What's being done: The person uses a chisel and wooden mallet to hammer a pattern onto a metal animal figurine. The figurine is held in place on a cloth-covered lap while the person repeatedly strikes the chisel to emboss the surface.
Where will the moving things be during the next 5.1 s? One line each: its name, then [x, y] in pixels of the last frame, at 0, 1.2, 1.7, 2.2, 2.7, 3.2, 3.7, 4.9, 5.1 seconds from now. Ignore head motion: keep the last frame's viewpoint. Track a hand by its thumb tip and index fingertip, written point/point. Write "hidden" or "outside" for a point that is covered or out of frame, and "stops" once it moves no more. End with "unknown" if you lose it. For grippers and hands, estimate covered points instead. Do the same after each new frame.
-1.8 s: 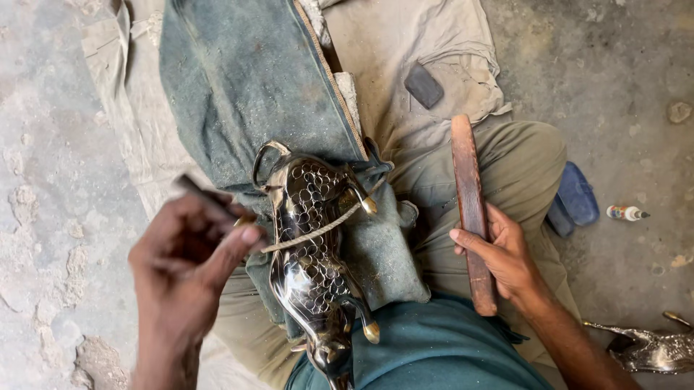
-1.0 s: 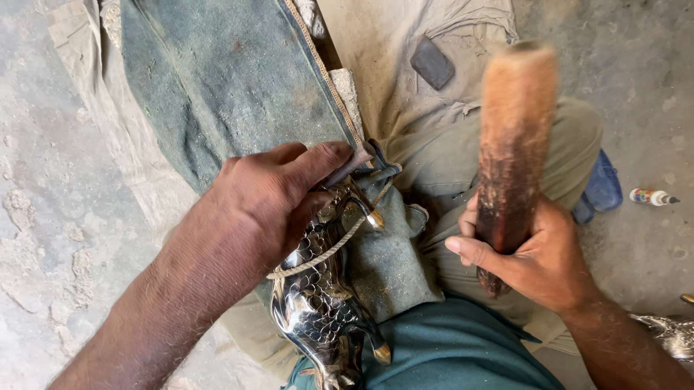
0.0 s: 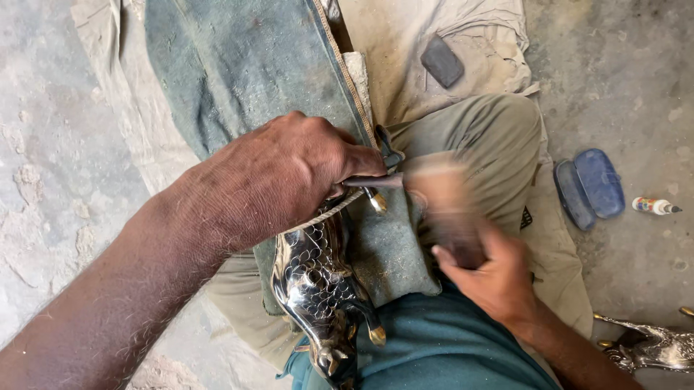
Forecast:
metal chisel: [367, 181] [356, 160] [332, 136] [293, 148] [269, 168] [293, 153] [321, 150] [344, 146] [347, 150]
flat wooden mallet stick: [450, 217] [440, 187] [443, 139] [397, 79] [558, 5] [563, 77] [432, 155] [521, 166] [449, 174]
left hand: [349, 176]/[386, 172] [326, 146]/[368, 138] [323, 157]/[335, 125] [308, 172]/[291, 141] [293, 183]/[265, 155] [302, 181]/[290, 141] [320, 169]/[325, 132] [330, 159]/[355, 132] [323, 151]/[350, 141]
right hand: [436, 250]/[452, 231] [441, 233]/[458, 189] [473, 186]/[469, 130] [458, 128]/[433, 44] [403, 64]/outside [496, 154]/[514, 92] [461, 217]/[467, 184] [464, 230]/[489, 192] [440, 235]/[451, 196]

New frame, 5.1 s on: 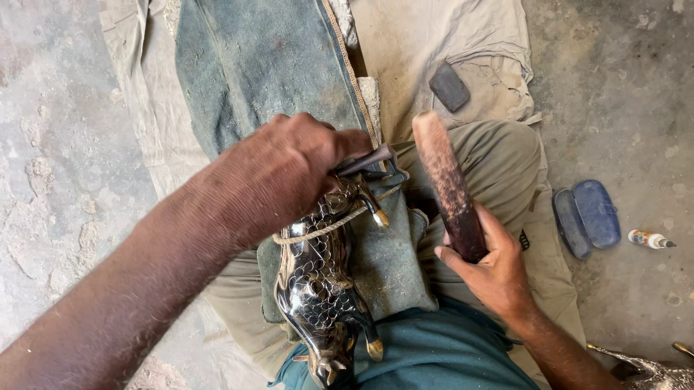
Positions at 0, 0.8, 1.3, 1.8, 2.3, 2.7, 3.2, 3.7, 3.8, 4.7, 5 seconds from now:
metal chisel: [356, 166] [350, 167] [345, 157] [325, 152] [290, 160] [271, 178] [274, 191] [247, 212] [228, 211] [307, 165] [316, 157]
flat wooden mallet stick: [451, 193] [488, 175] [489, 153] [529, 111] [523, 73] [504, 89] [371, 169] [414, 138] [449, 100] [447, 122] [494, 143]
left hand: [332, 165]/[358, 157] [325, 158]/[357, 147] [320, 166]/[350, 142] [323, 182]/[326, 138] [305, 190]/[284, 146] [299, 194]/[261, 160] [296, 196]/[268, 180] [272, 193]/[245, 187] [268, 197]/[237, 183] [312, 197]/[302, 153] [317, 194]/[314, 147]
right hand: [440, 252]/[453, 215] [460, 227]/[479, 197] [472, 213]/[489, 180] [484, 187]/[500, 144] [480, 145]/[487, 52] [455, 162]/[462, 48] [466, 187]/[438, 117] [484, 165]/[472, 84] [485, 165]/[491, 85] [480, 202]/[487, 156] [469, 227]/[468, 177]

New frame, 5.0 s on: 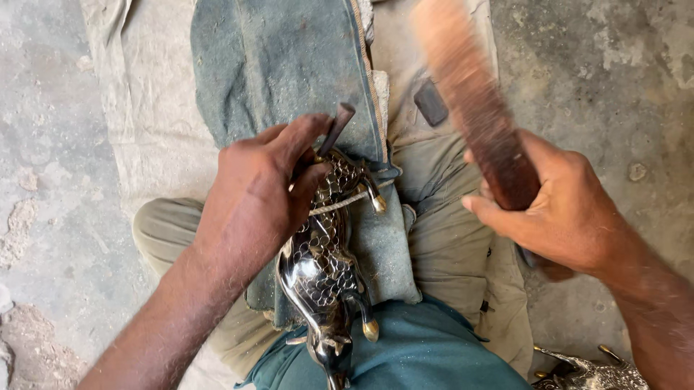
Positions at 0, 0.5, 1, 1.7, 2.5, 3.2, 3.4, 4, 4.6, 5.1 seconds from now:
metal chisel: [333, 132] [352, 159] [364, 191] [339, 133] [346, 154] [314, 146] [298, 144] [269, 165] [283, 167] [334, 161]
flat wooden mallet stick: [490, 139] [461, 182] [443, 221] [559, 169] [461, 176] [538, 112] [576, 65] [404, 64] [359, 83] [578, 97]
left hand: [329, 169]/[333, 122] [335, 184]/[350, 142] [322, 183]/[361, 173] [331, 166]/[343, 126] [333, 177]/[348, 140] [313, 176]/[305, 134] [310, 175]/[290, 131] [300, 176]/[258, 149] [309, 180]/[272, 149] [328, 187]/[334, 146]
right hand: [463, 215]/[464, 170] [454, 239]/[471, 213] [442, 249]/[463, 240] [479, 242]/[502, 183] [477, 218]/[498, 164] [495, 170]/[501, 117] [477, 131]/[496, 63] [401, 138]/[350, 45] [448, 150]/[428, 67] [496, 178]/[516, 140]

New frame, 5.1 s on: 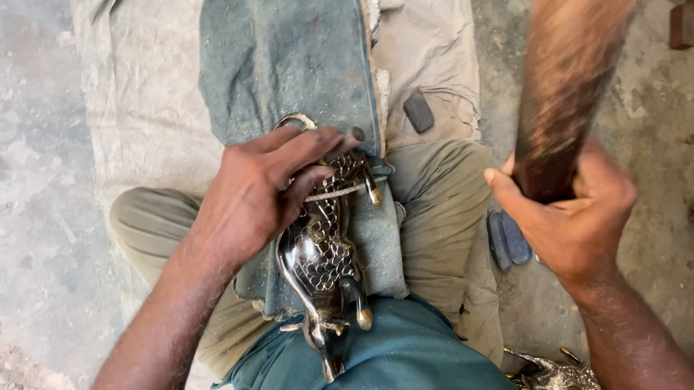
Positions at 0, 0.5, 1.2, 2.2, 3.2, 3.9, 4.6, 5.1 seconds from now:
metal chisel: [340, 147] [364, 183] [322, 137] [274, 150] [293, 147] [339, 147] [359, 182] [312, 128]
flat wooden mallet stick: [562, 103] [444, 203] [500, 110] [475, 32] [457, 55] [555, 103] [477, 211] [526, 149]
left hand: [332, 172]/[342, 132] [328, 175]/[359, 171] [321, 165]/[320, 119] [300, 164]/[265, 138] [314, 167]/[285, 133] [332, 174]/[341, 130] [344, 183]/[376, 170] [317, 166]/[310, 120]
right hand: [487, 174]/[506, 140] [462, 210]/[480, 190] [481, 155]/[490, 111] [391, 49]/outside [469, 122]/[449, 52] [494, 170]/[521, 120] [451, 226]/[474, 211] [471, 208]/[494, 189]

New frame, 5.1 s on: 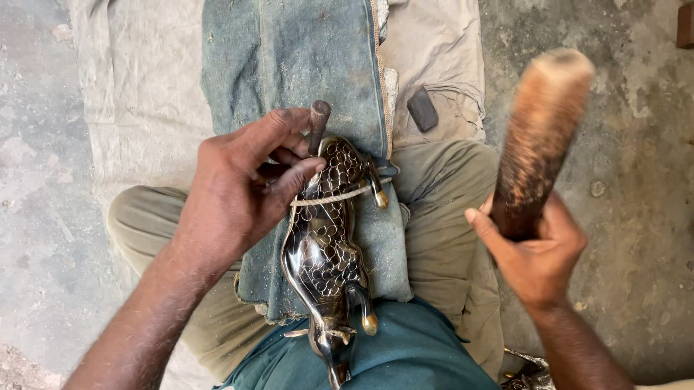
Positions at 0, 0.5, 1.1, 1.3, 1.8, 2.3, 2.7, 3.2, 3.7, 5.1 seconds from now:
metal chisel: [317, 130] [319, 136] [309, 140] [300, 139] [294, 148] [264, 122] [308, 97] [278, 81] [347, 119] [364, 133]
flat wooden mallet stick: [536, 152] [519, 81] [486, 55] [455, 41] [501, 14] [488, 112] [433, 209] [413, 222] [423, 216] [469, 155]
left hand: [322, 169]/[315, 122] [322, 171]/[321, 117] [317, 173]/[302, 124] [316, 176]/[297, 129] [313, 178]/[288, 138] [284, 153]/[263, 119] [316, 129]/[308, 113] [288, 114]/[285, 89] [336, 149]/[343, 125] [348, 146]/[376, 126]
right hand: [478, 211]/[502, 192] [490, 138]/[514, 74] [446, 112]/[432, 40] [428, 91]/[413, 19] [401, 36]/outside [465, 156]/[472, 125] [418, 233]/[422, 207] [401, 244]/[414, 214] [412, 238]/[423, 207] [451, 210]/[456, 174]

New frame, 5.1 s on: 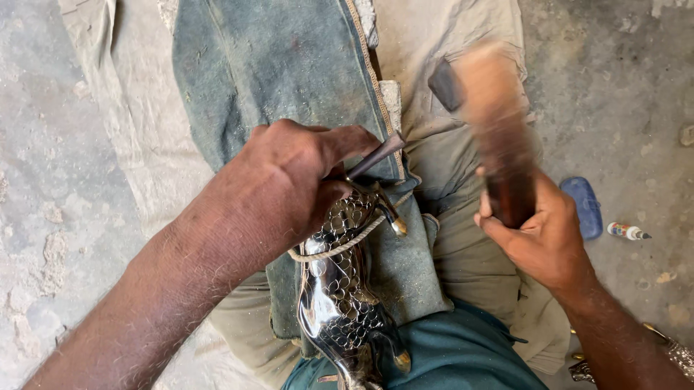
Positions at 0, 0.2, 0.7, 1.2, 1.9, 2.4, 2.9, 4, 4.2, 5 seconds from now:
metal chisel: [367, 163] [366, 163] [365, 163] [349, 170] [378, 158] [387, 172] [392, 202] [371, 165] [371, 164] [343, 139]
flat wooden mallet stick: [502, 146] [490, 149] [535, 131] [580, 125] [454, 202] [455, 215] [448, 239] [460, 194] [486, 192] [454, 123]
left hand: [350, 181]/[379, 151] [346, 189]/[373, 157] [346, 190]/[369, 152] [341, 202]/[355, 160] [360, 178]/[387, 150] [378, 190]/[404, 162] [371, 188]/[418, 197] [360, 184]/[389, 148] [359, 183]/[389, 147] [331, 161]/[347, 123]
right hand: [486, 212]/[488, 170] [495, 215]/[495, 181] [497, 205]/[503, 154] [509, 189]/[522, 144] [438, 244]/[447, 215] [422, 255]/[431, 239] [424, 267]/[440, 249] [449, 247]/[464, 197] [458, 242]/[471, 216] [487, 180]/[469, 117]

